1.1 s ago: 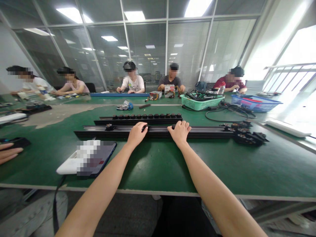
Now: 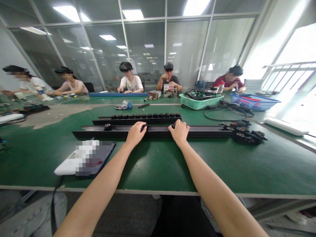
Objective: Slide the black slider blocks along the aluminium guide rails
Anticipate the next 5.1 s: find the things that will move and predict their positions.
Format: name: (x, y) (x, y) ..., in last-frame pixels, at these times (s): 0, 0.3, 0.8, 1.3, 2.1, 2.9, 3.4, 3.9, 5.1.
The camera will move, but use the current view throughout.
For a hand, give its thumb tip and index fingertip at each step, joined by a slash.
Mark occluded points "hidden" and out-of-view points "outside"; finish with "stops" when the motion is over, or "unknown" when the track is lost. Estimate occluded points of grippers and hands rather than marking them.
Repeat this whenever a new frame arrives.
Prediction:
black slider block: (176, 126) (176, 126) (177, 126) (178, 126) (179, 126) (180, 126) stops
right hand: (172, 125)/(175, 125) (172, 126)/(175, 125) (174, 126)/(175, 124) (175, 126)/(177, 124) (175, 127)/(178, 124) (175, 125)/(178, 126) (176, 126)/(178, 126) (177, 126)/(179, 126) (179, 126)/(180, 126)

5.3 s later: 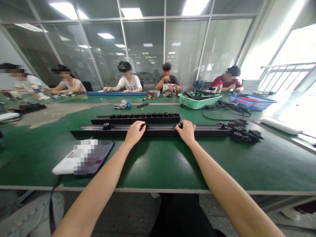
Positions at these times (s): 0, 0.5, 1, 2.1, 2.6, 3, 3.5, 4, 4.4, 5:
right hand: (178, 125)/(179, 125) (178, 125)/(180, 125) (179, 125)/(181, 125) (180, 125)/(185, 125) (181, 125)/(185, 125) (182, 125)/(186, 125) (182, 125)/(186, 125) (183, 125)/(186, 125) stops

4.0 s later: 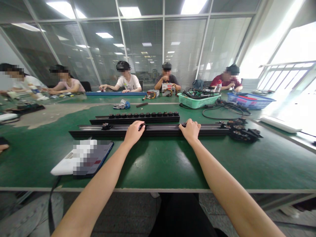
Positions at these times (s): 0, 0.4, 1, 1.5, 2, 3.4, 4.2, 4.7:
black slider block: (186, 125) (187, 125) (188, 125) (189, 125) (190, 125) (192, 125) stops
right hand: (182, 124)/(186, 124) (183, 125)/(186, 124) (184, 125)/(188, 124) (185, 125)/(189, 124) (187, 124)/(190, 124) (189, 124)/(193, 123) (190, 124)/(194, 123) (191, 124)/(195, 123)

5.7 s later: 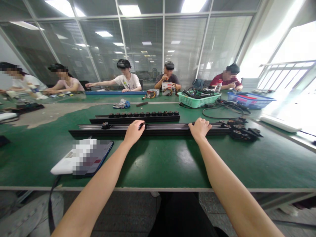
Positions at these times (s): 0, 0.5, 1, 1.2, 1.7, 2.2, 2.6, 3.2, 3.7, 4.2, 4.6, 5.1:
black slider block: (196, 124) (197, 124) (198, 124) (199, 124) (200, 124) (200, 124) (201, 124) (204, 124) stops
right hand: (192, 124)/(197, 123) (193, 124)/(198, 122) (194, 124)/(200, 123) (195, 124)/(200, 123) (196, 124)/(201, 122) (198, 124)/(202, 123) (199, 124)/(202, 123) (201, 124)/(206, 124) (200, 124)/(206, 122) (199, 123)/(205, 123) (200, 123)/(206, 123) (200, 123)/(204, 124)

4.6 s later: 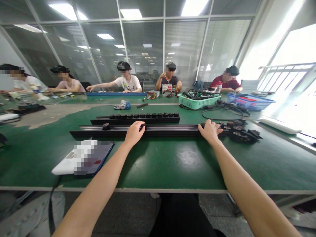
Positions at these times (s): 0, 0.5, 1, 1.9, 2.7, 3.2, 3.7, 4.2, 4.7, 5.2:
black slider block: (205, 126) (206, 126) (207, 126) (209, 125) (210, 126) (211, 126) (210, 125) (212, 125) stops
right hand: (200, 125)/(206, 125) (200, 124)/(203, 126) (201, 124)/(205, 126) (204, 124)/(208, 126) (205, 125)/(211, 126) (205, 126)/(214, 126) (206, 126)/(208, 123) (209, 126)/(210, 123) stops

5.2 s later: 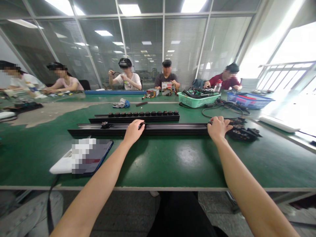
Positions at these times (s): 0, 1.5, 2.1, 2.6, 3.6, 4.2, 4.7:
black slider block: (213, 123) (215, 123) (216, 124) (217, 124) stops
right hand: (211, 124)/(210, 123) (213, 124)/(213, 122) (214, 124)/(214, 122) (215, 124)/(215, 122) (216, 124)/(216, 122) (218, 124)/(219, 121) (219, 125)/(218, 123)

